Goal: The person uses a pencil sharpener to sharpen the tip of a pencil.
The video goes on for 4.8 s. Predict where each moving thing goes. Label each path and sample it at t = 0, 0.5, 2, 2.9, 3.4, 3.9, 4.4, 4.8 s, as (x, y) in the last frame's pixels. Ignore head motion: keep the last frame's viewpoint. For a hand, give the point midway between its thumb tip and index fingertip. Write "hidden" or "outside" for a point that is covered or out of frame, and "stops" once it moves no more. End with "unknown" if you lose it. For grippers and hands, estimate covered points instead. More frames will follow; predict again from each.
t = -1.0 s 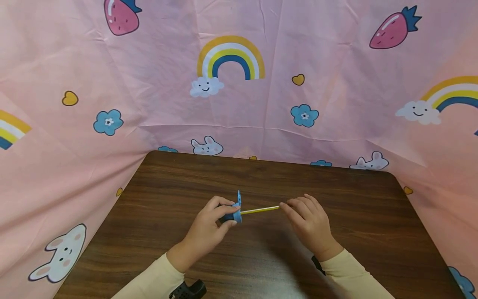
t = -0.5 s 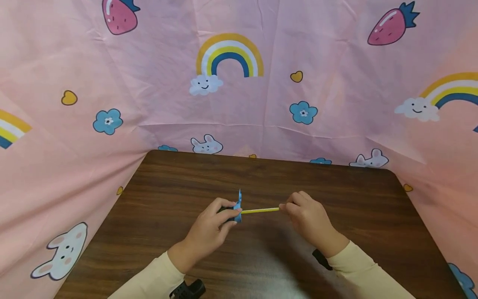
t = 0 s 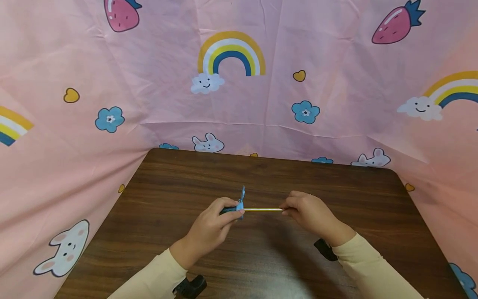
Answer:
blue pencil sharpener: (238, 208) (232, 206) (229, 203) (232, 202) (233, 202) (236, 203) stops
yellow striped pencil: (267, 209) (273, 208) (296, 197) (317, 200) (329, 201) (336, 205) (342, 208) (341, 212)
left hand: (233, 215) (227, 211) (224, 206) (226, 205) (229, 203) (232, 202) stops
right hand: (274, 213) (285, 212) (299, 211) (317, 215) (328, 215) (335, 219) (340, 222) (339, 225)

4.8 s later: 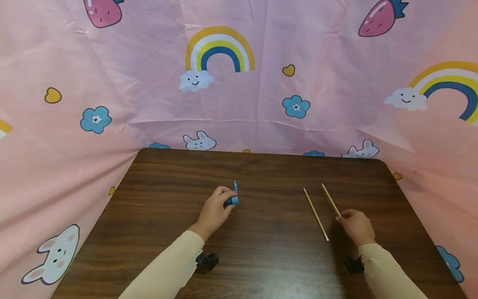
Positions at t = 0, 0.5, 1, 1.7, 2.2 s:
blue pencil sharpener: (234, 199) (240, 200) (245, 202) stops
left hand: (229, 200) (234, 201) (240, 202) stops

